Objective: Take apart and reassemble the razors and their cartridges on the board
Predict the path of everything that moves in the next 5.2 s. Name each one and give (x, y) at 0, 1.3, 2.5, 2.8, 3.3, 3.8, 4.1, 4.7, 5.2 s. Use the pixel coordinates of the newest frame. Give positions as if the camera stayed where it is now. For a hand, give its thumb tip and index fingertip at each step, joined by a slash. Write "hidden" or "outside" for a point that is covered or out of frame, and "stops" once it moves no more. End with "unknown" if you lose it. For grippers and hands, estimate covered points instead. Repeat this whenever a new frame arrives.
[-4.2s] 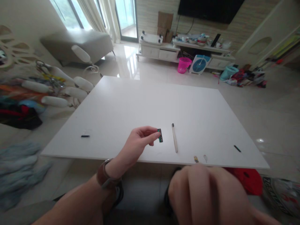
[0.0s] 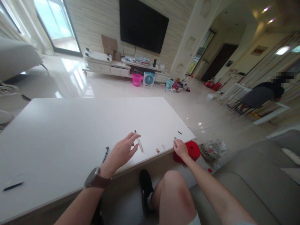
dark green razor cartridge: (175, 139) (178, 132) stops
black razor cartridge: (13, 186) (13, 186) (77, 149) (91, 141) (106, 142) (105, 148) (107, 142) (110, 140) (111, 141)
left hand: (137, 144)/(141, 138) (122, 141)/(124, 142) (50, 170)/(47, 165) (101, 141)/(99, 137) (110, 137)/(110, 134) (110, 140)/(109, 137) (100, 138)/(100, 135) unknown
right hand: (175, 144)/(174, 141) (173, 140)/(170, 137) (121, 155)/(119, 151) (114, 145)/(111, 141) (112, 144)/(109, 142) (110, 147)/(109, 147) (112, 143)/(112, 144) (115, 141)/(115, 142) (115, 142)/(116, 142)

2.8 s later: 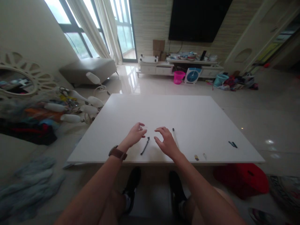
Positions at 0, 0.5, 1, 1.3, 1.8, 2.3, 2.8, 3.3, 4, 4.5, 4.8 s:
black razor cartridge: (141, 129) (152, 132) (150, 137) (153, 133) (155, 132) (156, 132) (157, 133) (156, 132) (162, 129) (169, 125) (166, 122)
black and silver razor handle: (145, 146) (145, 146) (145, 146) (145, 146) (145, 146) (145, 146) (145, 146) (145, 146) (152, 138) (161, 129) (160, 130)
left hand: (146, 130)/(145, 127) (154, 129)/(154, 126) (153, 131)/(152, 129) (145, 128)/(146, 125) unknown
right hand: (156, 137)/(154, 132) (154, 135)/(152, 133) (152, 138)/(152, 138) (155, 134)/(155, 135) (156, 134)/(157, 135) (157, 134)/(158, 135) (158, 135)/(159, 135) (158, 135)/(158, 135) (162, 131)/(161, 128) (169, 124)/(171, 123) (167, 123)/(170, 123)

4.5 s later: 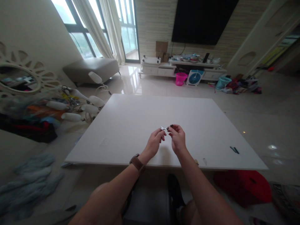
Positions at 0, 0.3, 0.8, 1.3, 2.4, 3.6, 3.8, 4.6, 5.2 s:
black razor cartridge: (168, 128) (166, 126) (161, 128) (162, 128) (162, 128) (162, 128) stops
left hand: (163, 132)/(165, 136) (161, 129)/(164, 137) (161, 131)/(163, 139) (162, 131)/(163, 139) (161, 131)/(161, 139) (162, 131)/(162, 138) (162, 131)/(162, 139) (159, 132)/(159, 137) (158, 133)/(158, 138)
right hand: (169, 127)/(171, 126) (167, 126)/(170, 125) (164, 128)/(164, 128) (165, 129)/(165, 128) (165, 129)/(165, 128) (164, 129)/(165, 127) (164, 129)/(164, 127) (164, 131)/(163, 128) (162, 132)/(163, 131)

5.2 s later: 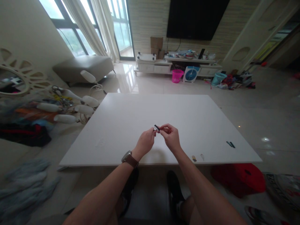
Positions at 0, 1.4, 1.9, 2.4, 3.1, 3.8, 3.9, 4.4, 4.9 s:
left hand: (155, 131)/(156, 136) (160, 131)/(162, 133) (161, 132)/(162, 136) (161, 132)/(159, 136) (157, 130)/(160, 133) (159, 131)/(158, 136) (159, 131)/(157, 137) (159, 130)/(161, 136) (160, 131)/(162, 138)
right hand: (159, 130)/(160, 129) (162, 126)/(164, 125) (162, 127)/(161, 128) (165, 126)/(164, 126) (163, 126)/(161, 128) (161, 130)/(160, 125) stops

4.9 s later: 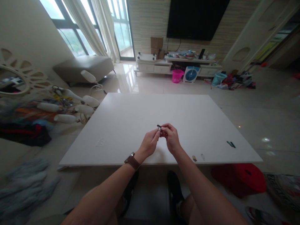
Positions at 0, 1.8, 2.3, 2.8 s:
black razor cartridge: (159, 126) (149, 120) (149, 122) (149, 123)
black and silver razor handle: (157, 133) (149, 125) stops
left hand: (160, 131)/(162, 137) (151, 126)/(153, 128) (150, 130)/(149, 128) (150, 134)/(151, 128)
right hand: (162, 128)/(162, 128) (141, 150)/(140, 136) (139, 150)/(137, 137) (139, 150)/(137, 138)

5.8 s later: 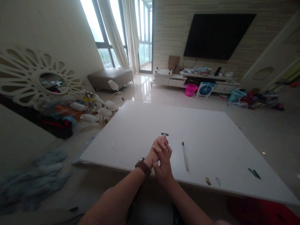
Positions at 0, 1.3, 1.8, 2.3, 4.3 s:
black razor cartridge: (165, 134) (174, 130) (174, 130) (177, 130) (172, 133)
black and silver razor handle: (165, 137) (174, 143) (174, 144) (173, 143) (168, 139)
right hand: (154, 158)/(152, 148) (175, 136)/(171, 137) (174, 137)/(171, 138) (174, 135)/(173, 137) (195, 134)/(192, 131)

